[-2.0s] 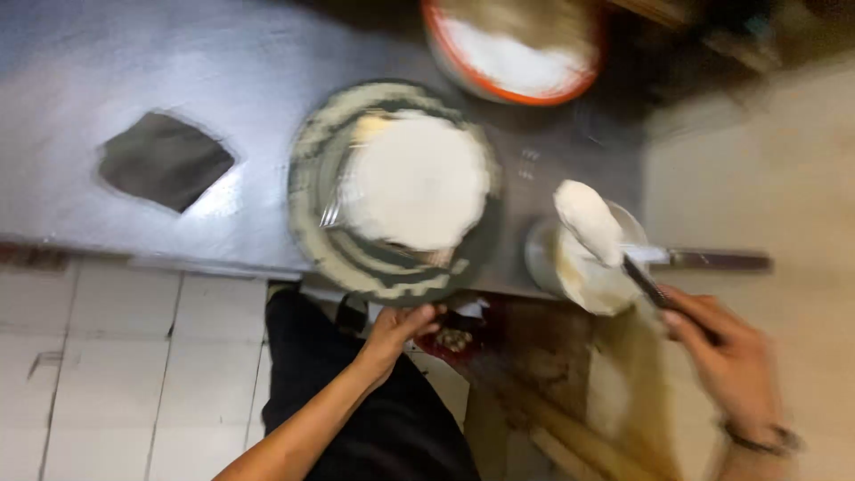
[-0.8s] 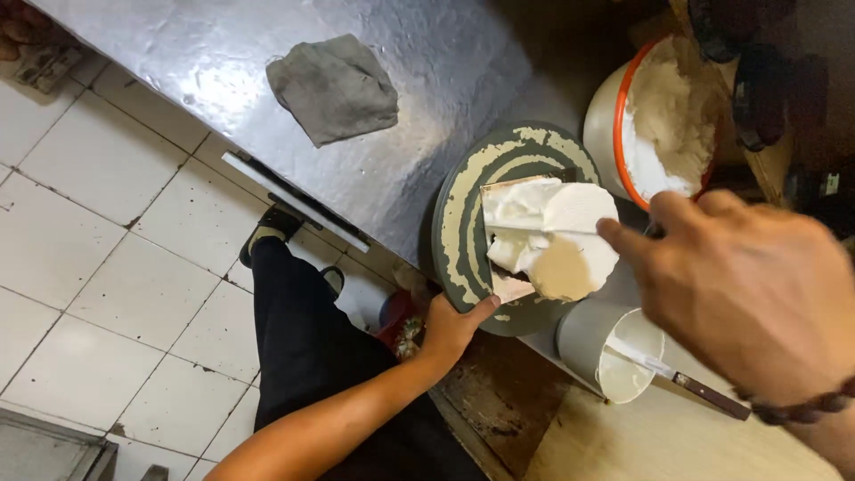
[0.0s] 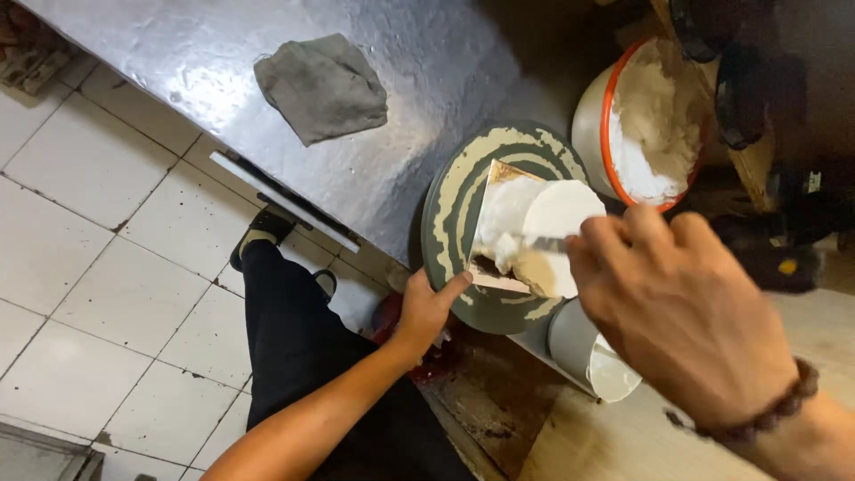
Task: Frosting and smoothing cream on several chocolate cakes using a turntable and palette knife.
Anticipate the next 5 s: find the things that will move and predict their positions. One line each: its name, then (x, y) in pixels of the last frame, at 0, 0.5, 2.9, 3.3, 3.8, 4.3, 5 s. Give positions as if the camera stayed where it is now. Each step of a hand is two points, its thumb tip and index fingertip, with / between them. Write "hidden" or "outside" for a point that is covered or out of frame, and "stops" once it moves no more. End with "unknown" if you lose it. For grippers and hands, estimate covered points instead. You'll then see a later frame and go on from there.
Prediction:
black-handled palette knife: (601, 250) (602, 235) (748, 387) (644, 419) (616, 451) (652, 441) (675, 406)
left hand: (467, 274)/(466, 272) (462, 260)/(462, 258) (432, 318)/(445, 321) (561, 391)/(559, 340) (566, 389)/(562, 337) (574, 403)/(567, 348) (499, 363)/(492, 332)
right hand: (613, 281)/(597, 228) (626, 269)/(592, 219) outside/(798, 440) (647, 419)/(638, 400) outside/(625, 456) (656, 446)/(648, 425) (691, 451)/(691, 424)

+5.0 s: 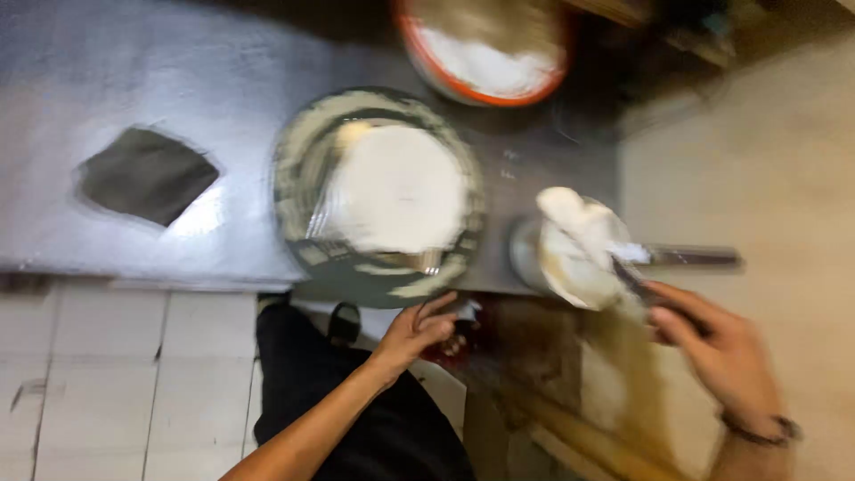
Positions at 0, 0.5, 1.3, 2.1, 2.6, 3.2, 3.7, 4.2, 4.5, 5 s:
black-handled palette knife: (625, 275) (542, 257) (324, 208) (352, 212) (345, 206) (696, 289) (623, 336) (639, 260) (429, 200) (325, 164)
worn green cake turntable: (378, 198) (377, 199) (377, 194) (374, 189) (379, 189) (373, 199) (373, 199) (384, 194) (364, 195) (354, 198)
white-frosted cake on foil board: (395, 190) (403, 189) (395, 189) (390, 184) (393, 183) (389, 193) (389, 193) (397, 185) (373, 185) (357, 199)
left hand: (445, 319)/(443, 292) (378, 275)/(383, 279) (363, 265)/(367, 258) (347, 254)/(355, 243) (349, 248)/(358, 244) (429, 333)/(443, 320) (550, 321)/(522, 272) (400, 311)/(393, 282) (339, 277)/(344, 259) (352, 287)/(364, 273)

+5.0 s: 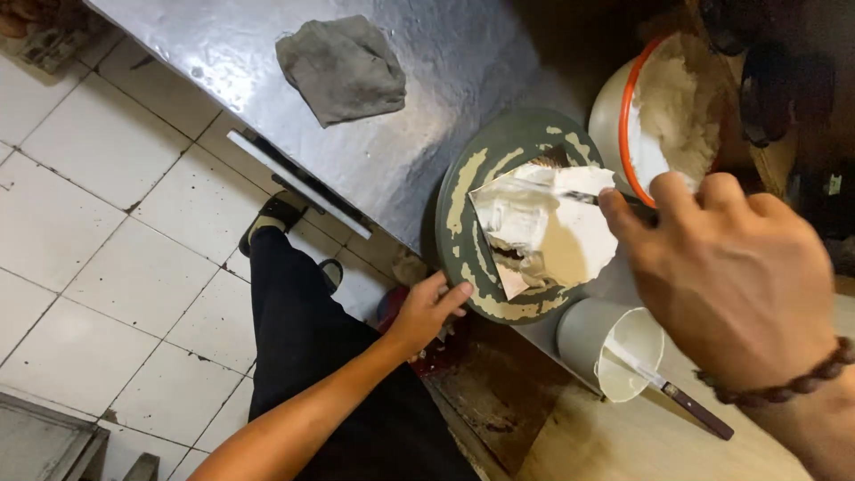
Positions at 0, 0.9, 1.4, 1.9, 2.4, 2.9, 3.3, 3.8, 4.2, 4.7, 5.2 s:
black-handled palette knife: (621, 204) (611, 204) (621, 190) (617, 189) (617, 197) (631, 262) (630, 271) (614, 351) (606, 389) (600, 421) outside
worn green cake turntable: (526, 216) (528, 216) (531, 215) (528, 214) (528, 212) (528, 212) (527, 210) (524, 208) (526, 217) (513, 211) (510, 210)
white-frosted cake on foil board: (552, 226) (556, 221) (557, 222) (556, 221) (556, 218) (566, 222) (562, 220) (565, 209) (580, 224) (541, 205) (527, 197)
left hand: (468, 287)/(474, 277) (467, 287)/(473, 271) (479, 307)/(484, 305) (463, 281)/(472, 268) (471, 288)/(476, 273) (473, 286)/(473, 271) (461, 262)/(450, 235) (447, 247)/(443, 230) (443, 259)/(452, 244) (431, 256)/(436, 263) (425, 241)/(424, 243)
right hand: (639, 234)/(615, 200) (653, 221)/(619, 191) (655, 227)/(634, 193) (633, 223)/(618, 189) (636, 223)/(635, 203) (620, 281)/(620, 248) (621, 288)/(622, 254) unknown

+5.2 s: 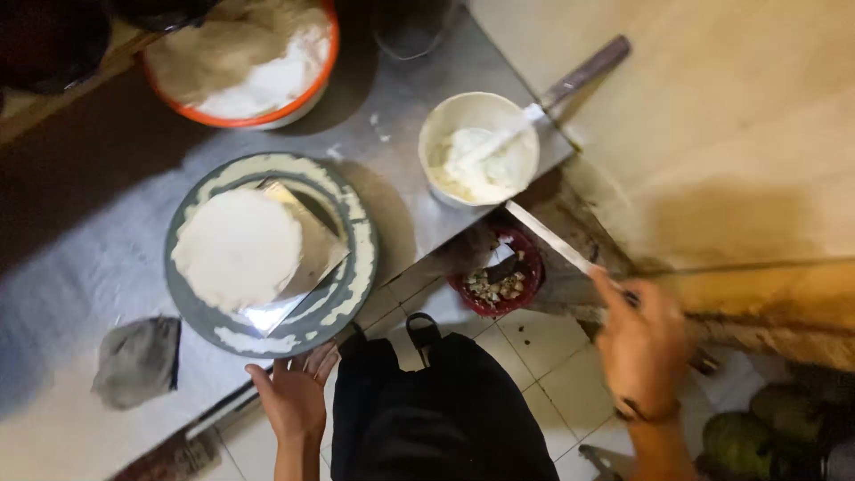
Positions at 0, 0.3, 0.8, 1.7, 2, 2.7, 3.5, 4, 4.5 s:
black-handled palette knife: (594, 271) (548, 225) (375, 206) (381, 216) (378, 200) (373, 280) (362, 289) (359, 291) (355, 289)
worn green cake turntable: (271, 255) (291, 248) (280, 255) (280, 255) (286, 252) stops
white-frosted cake on foil board: (246, 251) (273, 241) (273, 249) (276, 253) (280, 243) (277, 243) (272, 245) (276, 233) (270, 242)
left hand: (245, 364)/(291, 331) (256, 354)/(274, 338) (188, 296)/(178, 284) (187, 264)/(180, 258) (209, 302)/(193, 300) (296, 355)/(305, 331) (334, 342)/(361, 336) (297, 341)/(325, 341) (338, 342)/(361, 336)
right hand: (619, 316)/(602, 269) (524, 269)/(531, 263) (366, 249)/(370, 230) (360, 243)/(364, 238) (393, 238)/(395, 207) (420, 306)/(385, 284) (409, 316)/(376, 293) (405, 318)/(373, 294) (400, 317)/(368, 294)

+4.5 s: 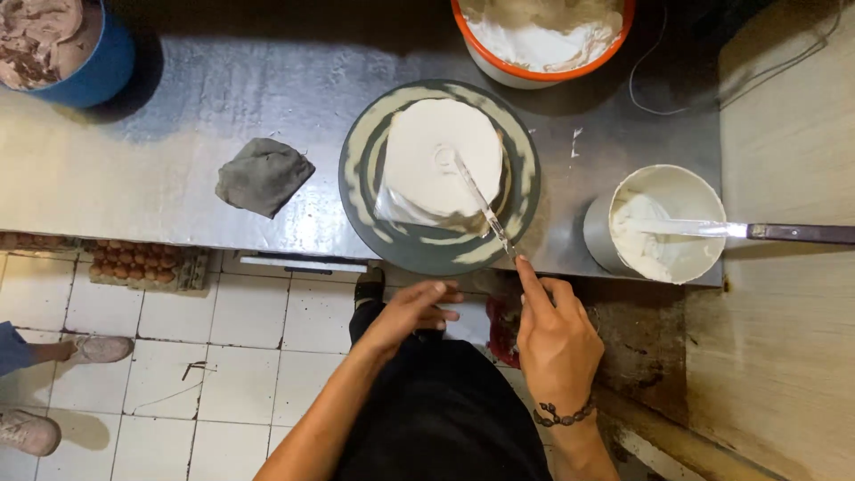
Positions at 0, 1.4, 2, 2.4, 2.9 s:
black-handled palette knife: (509, 247) (495, 245) (488, 247) (577, 247) (660, 342)
left hand: (433, 278)/(445, 287) (457, 302)/(466, 298) (452, 304)/(459, 296) (396, 268)/(398, 242) (404, 268)/(406, 243)
right hand: (526, 297)/(520, 259) (514, 293)/(507, 254) (502, 293)/(499, 254) (566, 309)/(582, 273) (643, 390)/(666, 354)

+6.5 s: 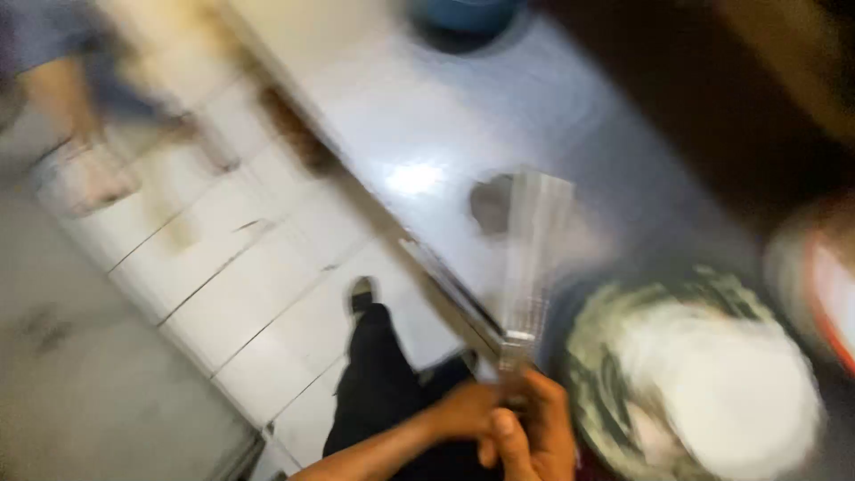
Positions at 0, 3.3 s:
black-handled palette knife: (518, 341) (459, 255)
left hand: (504, 427)/(516, 407) (428, 347)/(425, 341)
right hand: (509, 410)/(523, 373) (468, 286)/(475, 279)

